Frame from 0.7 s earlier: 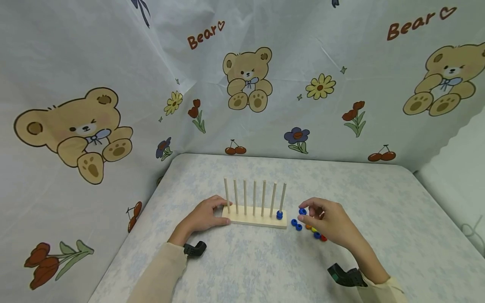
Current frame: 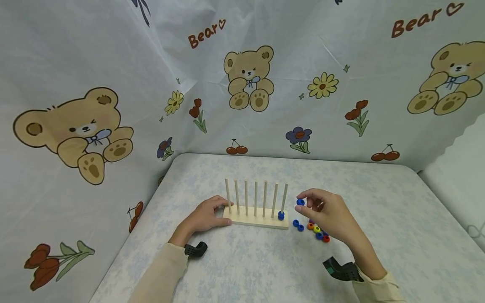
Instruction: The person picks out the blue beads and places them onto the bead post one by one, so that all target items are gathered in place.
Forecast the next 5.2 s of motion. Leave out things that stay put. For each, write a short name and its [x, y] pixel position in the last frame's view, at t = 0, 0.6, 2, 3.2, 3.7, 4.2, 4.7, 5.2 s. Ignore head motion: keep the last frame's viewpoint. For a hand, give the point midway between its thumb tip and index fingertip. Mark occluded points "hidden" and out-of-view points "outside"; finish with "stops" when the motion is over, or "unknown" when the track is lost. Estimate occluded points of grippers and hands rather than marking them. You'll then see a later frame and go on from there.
blue bead: [300, 202] [297, 192] [290, 181] [287, 182] [287, 184] [287, 185] [285, 195] [282, 212]
right hand: [301, 206] [298, 195] [291, 183] stops

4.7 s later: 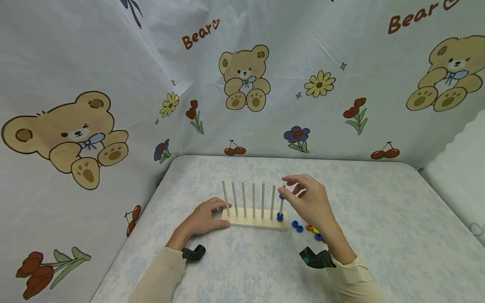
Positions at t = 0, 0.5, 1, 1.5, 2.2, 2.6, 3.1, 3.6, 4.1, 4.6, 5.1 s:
blue bead: [282, 196] [280, 214] stops
right hand: [285, 186] [287, 185] [289, 183] [299, 179] [319, 179] [328, 190] [334, 203] [333, 217] [333, 226] [331, 233] [330, 233]

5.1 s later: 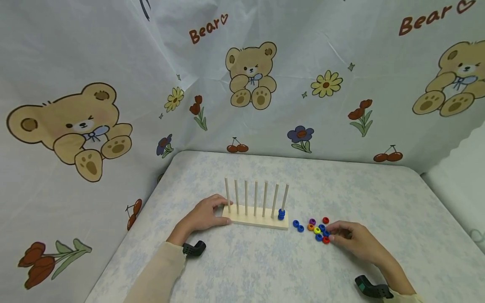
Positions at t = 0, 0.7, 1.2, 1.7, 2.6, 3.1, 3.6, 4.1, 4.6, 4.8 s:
blue bead: [326, 233] [326, 233] [327, 233] [328, 227] [319, 205] [312, 197] [309, 187] [306, 180] [301, 178] [302, 177]
right hand: [331, 234] [330, 235] [329, 234] [330, 229] [322, 208] [315, 201] [311, 190] [309, 183] [304, 182] [304, 180]

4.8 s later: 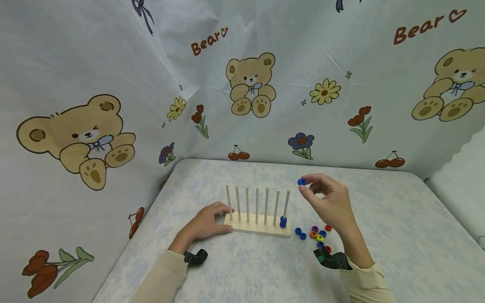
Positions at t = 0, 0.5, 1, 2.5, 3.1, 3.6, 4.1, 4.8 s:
blue bead: [302, 182] [297, 183] [293, 184] [288, 189] [289, 191] [288, 192] [284, 216] [284, 216]
right hand: [304, 185] [300, 185] [296, 187] [291, 192] [292, 194] [291, 195] [292, 194] [294, 192]

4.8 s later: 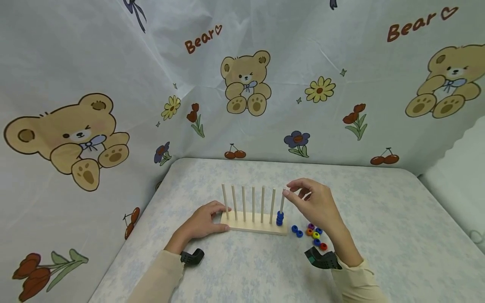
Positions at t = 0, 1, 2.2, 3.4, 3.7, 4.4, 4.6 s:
right hand: [290, 190] [299, 185] [320, 209] [326, 230] [325, 231] stops

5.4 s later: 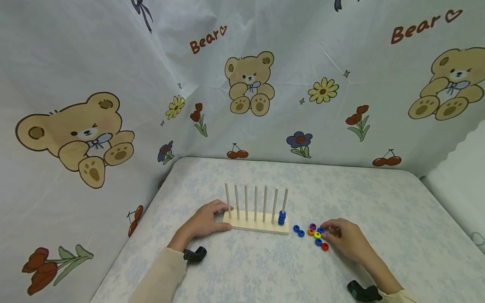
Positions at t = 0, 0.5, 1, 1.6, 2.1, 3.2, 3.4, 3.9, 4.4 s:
blue bead: [321, 230] [321, 230] [320, 228] [314, 214] [308, 200] [302, 183] [301, 183] stops
right hand: [325, 234] [325, 233] [324, 231] [319, 217] [313, 204] [307, 186] [306, 185] stops

